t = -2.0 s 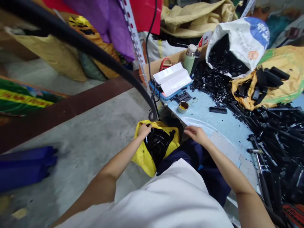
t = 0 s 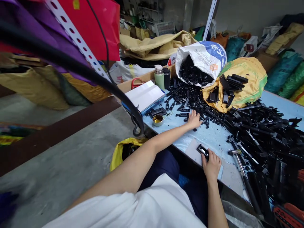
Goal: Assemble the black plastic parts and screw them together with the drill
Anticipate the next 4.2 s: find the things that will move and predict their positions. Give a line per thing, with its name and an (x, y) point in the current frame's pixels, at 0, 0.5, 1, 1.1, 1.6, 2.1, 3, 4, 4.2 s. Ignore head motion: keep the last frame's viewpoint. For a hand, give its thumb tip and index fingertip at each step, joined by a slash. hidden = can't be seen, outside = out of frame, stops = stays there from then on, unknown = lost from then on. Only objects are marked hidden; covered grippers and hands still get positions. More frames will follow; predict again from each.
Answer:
black plastic housing: (203, 151) (203, 152) (207, 151) (207, 153) (209, 157) (212, 161) (207, 154) (199, 154) (197, 152)
short black plastic lever: hidden hidden hidden hidden (194, 154) (200, 150) (204, 148) hidden hidden
long black plastic arm: hidden hidden hidden hidden hidden hidden hidden (230, 132) (217, 147)
left hand: (201, 122)/(197, 114) (182, 120)/(181, 114) (180, 117)/(182, 117) (179, 120)/(182, 118) (193, 156)/(195, 152) (198, 152)/(201, 147) (203, 149)/(209, 143) (197, 153)/(200, 149) (198, 155)/(201, 151)
right hand: (203, 154)/(207, 149) (203, 153)/(207, 149) (204, 153)/(205, 151) (206, 151)/(205, 149) (206, 157)/(208, 152) (213, 163)/(215, 156) (203, 157)/(206, 144) (229, 137)/(227, 135) (219, 150)/(221, 149)

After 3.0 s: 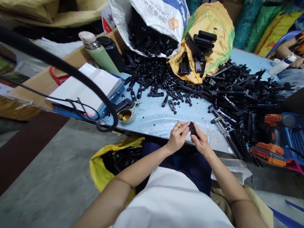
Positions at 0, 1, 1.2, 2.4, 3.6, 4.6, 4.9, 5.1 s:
black plastic housing: (193, 130) (187, 131) (184, 131) (178, 132) (185, 127) stops
short black plastic lever: (189, 126) hidden hidden hidden (178, 135) (176, 133) stops
long black plastic arm: hidden (211, 100) (202, 119) (191, 137) (201, 130) (204, 134) stops
left hand: (188, 129)/(193, 120) (184, 131)/(187, 127) (186, 133)/(188, 129) (190, 140)/(187, 131) (184, 103)/(185, 106) (174, 123)/(178, 121) (173, 124)/(178, 122) (171, 123)/(176, 122)
right hand: (190, 135)/(190, 121) (210, 106)/(209, 105) (204, 121)/(206, 119) (194, 136)/(195, 135) (198, 105)/(197, 105) (195, 134)/(193, 128) stops

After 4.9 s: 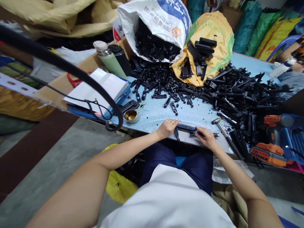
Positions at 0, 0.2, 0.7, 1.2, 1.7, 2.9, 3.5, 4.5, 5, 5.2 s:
black plastic housing: (186, 128) (186, 128) (188, 129) (187, 131) (188, 131) (189, 131) (192, 169) (189, 108) (191, 110) (191, 110)
long black plastic arm: (204, 135) (204, 135) (206, 137) (202, 136) (201, 136) (201, 137) (208, 176) hidden hidden hidden
black plastic housing: hidden hidden hidden hidden hidden hidden hidden (208, 88) (212, 101) (210, 109)
left hand: (175, 124)/(180, 122) (173, 123)/(178, 122) (194, 138)/(193, 129) (194, 140)/(192, 131) (194, 138)/(193, 130) (188, 138)/(189, 130) (191, 157)/(186, 158) (198, 108)/(194, 103) (158, 89)/(158, 88) (170, 100)/(172, 99)
right hand: (196, 135)/(194, 127) (197, 136)/(195, 127) (196, 136)/(196, 126) (196, 139)/(193, 131) (196, 140)/(192, 133) (197, 139)/(202, 131) (213, 188)/(214, 166) (205, 97)/(204, 93) (212, 94)/(211, 95) (211, 103)/(211, 102)

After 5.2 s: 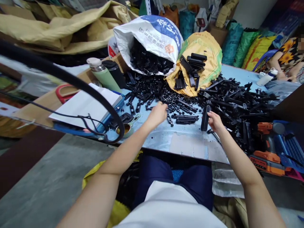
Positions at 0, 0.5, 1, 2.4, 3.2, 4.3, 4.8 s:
black plastic housing: (205, 118) (194, 142) (199, 140) (188, 143) (181, 141) (185, 141) (185, 141)
short black plastic lever: hidden (184, 139) (185, 137) hidden hidden (180, 146) (180, 146)
long black plastic arm: hidden hidden hidden (220, 111) (197, 150) (199, 147) (203, 147)
left hand: (164, 111)/(167, 110) (181, 142)/(186, 137) (185, 139)/(189, 133) (185, 141)/(192, 140) (191, 147)/(192, 140) (194, 128)/(192, 123) (186, 112)/(184, 115)
right hand: (206, 112)/(206, 112) (195, 145)/(193, 138) (199, 134)/(193, 127) (227, 117)/(225, 111) (198, 153)/(201, 150) (200, 149)/(204, 147) (203, 112)/(200, 113)

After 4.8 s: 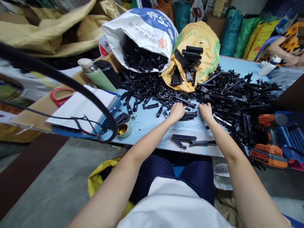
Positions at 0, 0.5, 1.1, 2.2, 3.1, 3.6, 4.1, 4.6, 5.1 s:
black plastic housing: (184, 137) (183, 137) (184, 137) (184, 139) (186, 150) (199, 170) (185, 118) (181, 119) (181, 119)
long black plastic arm: (202, 143) (202, 143) (199, 142) (200, 141) (201, 153) (209, 167) hidden hidden hidden
black plastic housing: hidden hidden hidden hidden hidden hidden (193, 75) (195, 85) (193, 137)
short black plastic lever: hidden hidden hidden hidden hidden hidden (151, 105) (151, 105) (163, 118)
left hand: (184, 108)/(182, 111) (175, 131)/(169, 137) (174, 133)/(171, 134) (193, 145)/(191, 136) (193, 147)/(184, 147) (189, 177)/(204, 151) (191, 118)/(188, 109) (154, 110)/(154, 110) (177, 134)/(180, 135)
right hand: (201, 107)/(199, 108) (201, 126)/(199, 124) (197, 134)/(197, 134) (197, 144)/(193, 135) (202, 159)/(208, 152) (184, 142)/(184, 134) (190, 80)/(193, 81) (197, 86)/(193, 86) (193, 145)/(191, 136)

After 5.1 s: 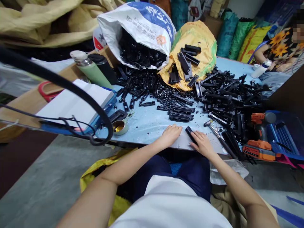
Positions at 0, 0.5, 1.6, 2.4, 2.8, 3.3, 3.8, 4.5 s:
black plastic housing: (191, 135) (190, 135) (185, 132) (181, 136) (177, 136) (174, 136) (175, 135) (182, 134)
short black plastic lever: (162, 116) (177, 132) (182, 128) hidden hidden hidden hidden (178, 139)
long black plastic arm: hidden hidden hidden (198, 124) (192, 144) (189, 141) (189, 140) (197, 140)
left hand: (175, 131)/(179, 133) (177, 133)/(180, 127) (181, 130)/(182, 122) (183, 139)/(186, 135) (190, 147)/(189, 137) (187, 145)/(186, 137) (190, 147)/(187, 137) (176, 101)/(176, 100)
right hand: (191, 143)/(189, 134) (186, 129)/(183, 122) (184, 133)/(182, 123) (204, 124)/(204, 124) (193, 147)/(196, 145) (193, 141)/(194, 139) (193, 142)/(195, 139) (200, 129)/(200, 127)

